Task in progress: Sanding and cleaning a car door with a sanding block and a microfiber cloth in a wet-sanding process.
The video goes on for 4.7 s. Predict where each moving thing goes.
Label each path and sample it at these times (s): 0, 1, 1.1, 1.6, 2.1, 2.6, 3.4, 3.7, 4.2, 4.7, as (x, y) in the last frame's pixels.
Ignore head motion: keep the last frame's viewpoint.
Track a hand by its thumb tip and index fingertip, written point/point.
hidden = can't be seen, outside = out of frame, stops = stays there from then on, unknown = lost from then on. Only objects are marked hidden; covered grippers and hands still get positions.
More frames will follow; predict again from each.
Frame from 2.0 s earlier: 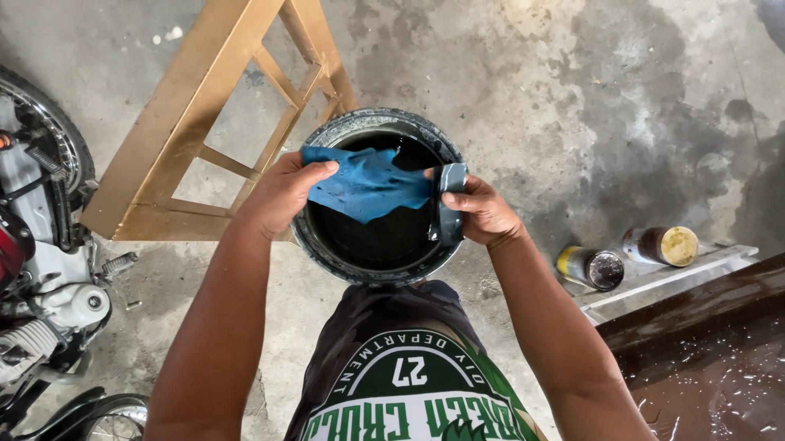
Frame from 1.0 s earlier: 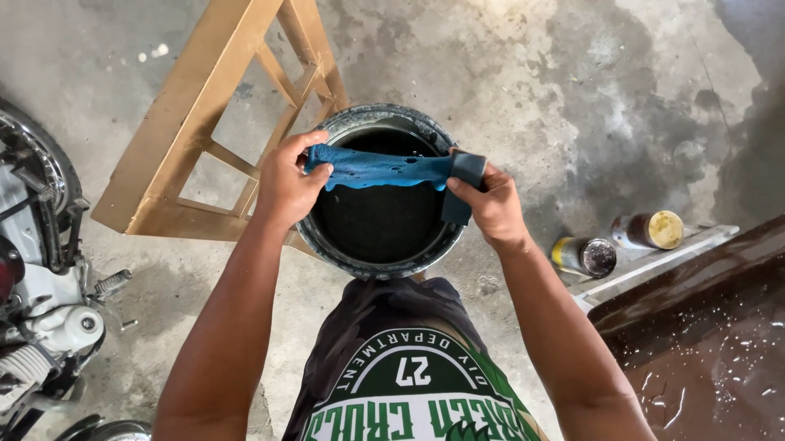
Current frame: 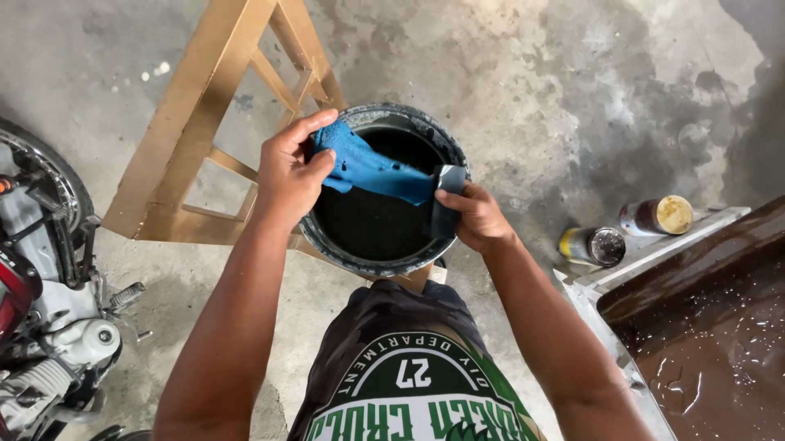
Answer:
blue microfiber cloth: (368, 168) (341, 166) (342, 169) (366, 172) (378, 172) (378, 186) (368, 157) (378, 189) (393, 176) (377, 201)
dark sanding block: (446, 201) (426, 211) (419, 204) (467, 193) (442, 167) (445, 157) (452, 140) (420, 197) (415, 193) (386, 224)
left hand: (333, 154)/(335, 114) (304, 165)/(313, 122) (312, 164)/(323, 125) (302, 164)/(305, 134) (338, 183)/(330, 157) (368, 243)/(359, 228) (315, 178)/(312, 175) (349, 176)/(344, 177) (399, 211)/(400, 188) (349, 188)/(381, 196)
right hand: (440, 191)/(433, 181) (424, 209)/(411, 183) (418, 202)/(403, 176) (455, 189)/(448, 162) (436, 176)/(441, 163) (412, 207)/(411, 206) (450, 149)/(445, 138) (410, 188)/(409, 184) (400, 205)/(407, 193) (383, 230)/(385, 205)

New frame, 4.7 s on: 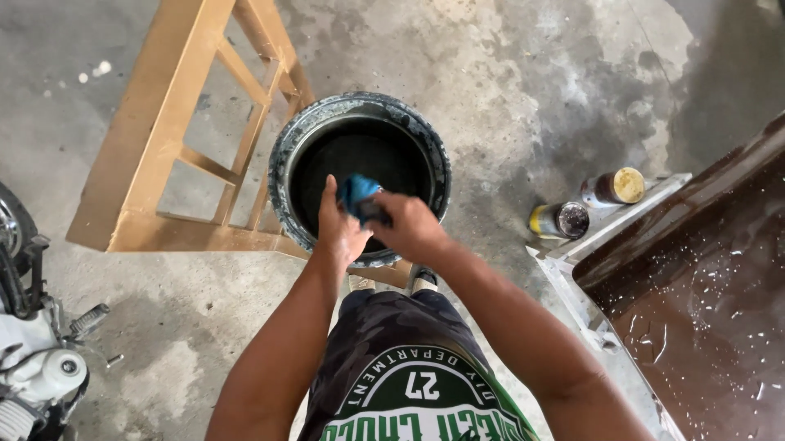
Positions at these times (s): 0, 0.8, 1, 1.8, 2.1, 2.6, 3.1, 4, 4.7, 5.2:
blue microfiber cloth: (359, 194) (592, 305) (680, 389) outside outside outside outside hidden outside outside
dark sanding block: (373, 214) (600, 330) (670, 421) outside outside outside outside outside outside outside
left hand: (329, 183)/(361, 189) (605, 290)/(613, 293) (698, 380)/(699, 381) outside outside outside outside outside outside outside
right hand: (371, 221)/(370, 196) (610, 319)/(606, 312) (683, 413)/(676, 406) outside outside outside outside outside outside outside

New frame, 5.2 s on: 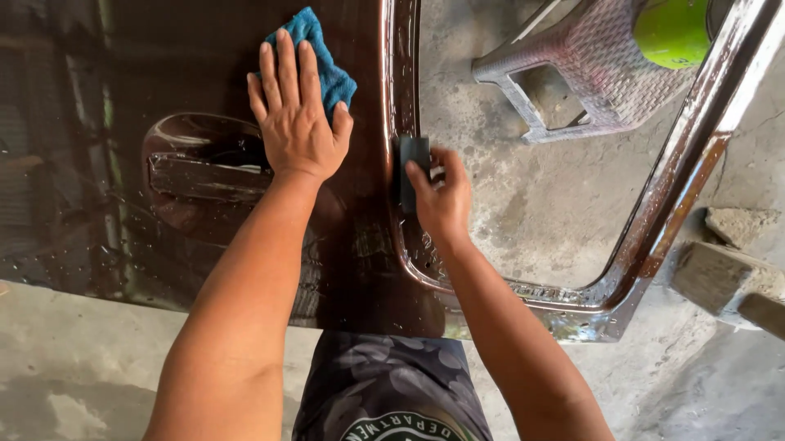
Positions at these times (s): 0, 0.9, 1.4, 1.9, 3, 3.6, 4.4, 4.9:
blue microfiber cloth: (314, 64) (333, 84) (322, 50) stops
dark sanding block: (413, 170) (410, 148) (408, 77) (409, 123) (406, 154) (399, 88) (399, 152) (399, 79)
left hand: (338, 101)/(300, 43) (351, 128)/(351, 59) (346, 105)/(341, 33) (347, 105)/(352, 33) (345, 105)/(347, 33) stops
right hand: (409, 165)/(427, 152) (406, 146)/(422, 133) (408, 79)/(428, 68) (405, 118)/(421, 110) (403, 156)/(418, 143) (396, 98)/(401, 70) (396, 158)/(399, 133) (395, 91)/(401, 64)

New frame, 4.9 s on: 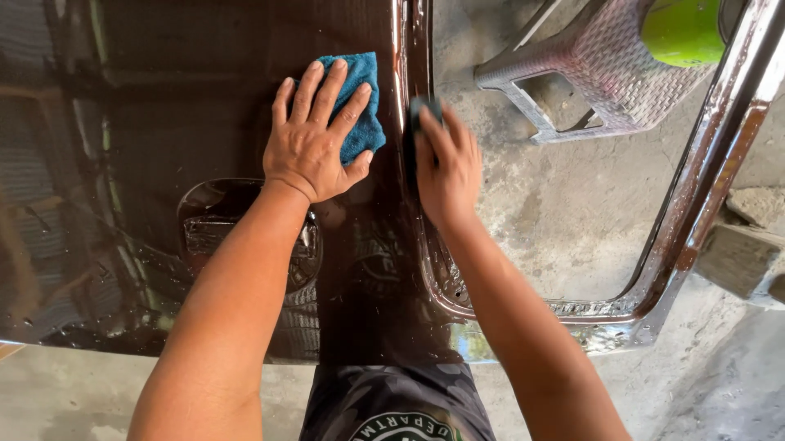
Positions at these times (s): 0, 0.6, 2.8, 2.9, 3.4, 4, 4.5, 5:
blue microfiber cloth: (351, 103) (349, 101) (422, 50) (424, 76) (436, 251) (361, 276) stops
dark sanding block: (424, 125) (422, 46) (445, 264) (445, 268) (476, 292) (455, 287) (468, 295) (449, 288)
left hand: (369, 151)/(368, 83) (368, 154)/(367, 86) (433, 77)/(414, 21) (436, 100)/(422, 39) (450, 283)/(442, 239) (392, 296)/(361, 261) stops
right hand: (420, 137)/(425, 110) (422, 64)/(427, 34) (445, 279)/(448, 258) (445, 279)/(449, 259) (471, 301)/(476, 283) (456, 296)/(452, 278) (468, 306)/(463, 289) (447, 294)/(445, 275)

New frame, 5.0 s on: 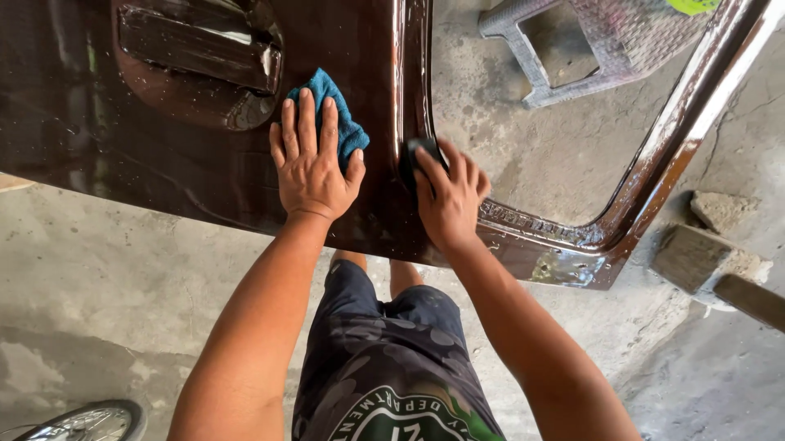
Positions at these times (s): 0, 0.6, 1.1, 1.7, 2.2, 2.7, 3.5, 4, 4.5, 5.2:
blue microfiber cloth: (329, 115) (332, 110) (331, 111) (330, 113) (329, 114) (328, 114) (347, 100) outside (430, 55) (433, 178)
dark sanding block: (422, 159) (423, 156) (420, 86) (422, 32) (421, 83) (416, 140) (425, 151) (426, 155) (425, 154) (511, 212)
left hand: (358, 150)/(330, 99) (359, 147)/(330, 96) (361, 151)/(331, 98) (362, 150)/(329, 99) (359, 149)/(329, 96) (358, 147)/(327, 95) (377, 142)/(351, 82) outside unknown
right hand: (418, 168)/(420, 141) (423, 169)/(423, 141) (413, 111)/(419, 81) (412, 61)/(421, 27) (411, 102)/(417, 69) (410, 147)/(415, 115) (418, 174)/(422, 145) (421, 179)/(426, 149) (421, 178)/(426, 146) (513, 234)/(508, 209)

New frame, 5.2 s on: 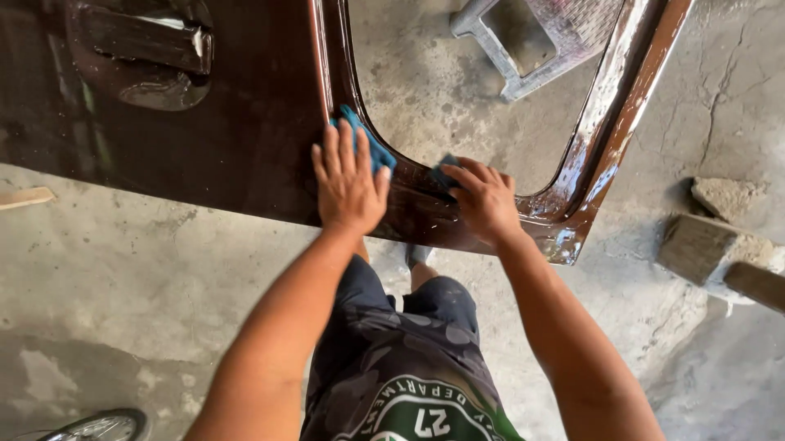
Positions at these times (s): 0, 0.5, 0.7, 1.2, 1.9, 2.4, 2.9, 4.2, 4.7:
blue microfiber cloth: (362, 141) (472, 202) (348, 165) (311, 145) (314, 147) (312, 147) (311, 143) stops
dark sanding block: (446, 173) (496, 189) (478, 184) (396, 169) (408, 174) (362, 151) (458, 187) (388, 165) (354, 139)
left hand: (386, 168)/(360, 128) (470, 229)/(466, 187) (372, 193)/(351, 151) (341, 165)/(305, 125) stops
right hand: (450, 195)/(442, 170) (497, 208)/(493, 183) (482, 204)/(475, 182) (417, 188)/(390, 170) (423, 198)/(401, 174) (383, 181)/(355, 156) (467, 204)/(447, 189) (399, 184)/(376, 158) (368, 160)/(349, 130)

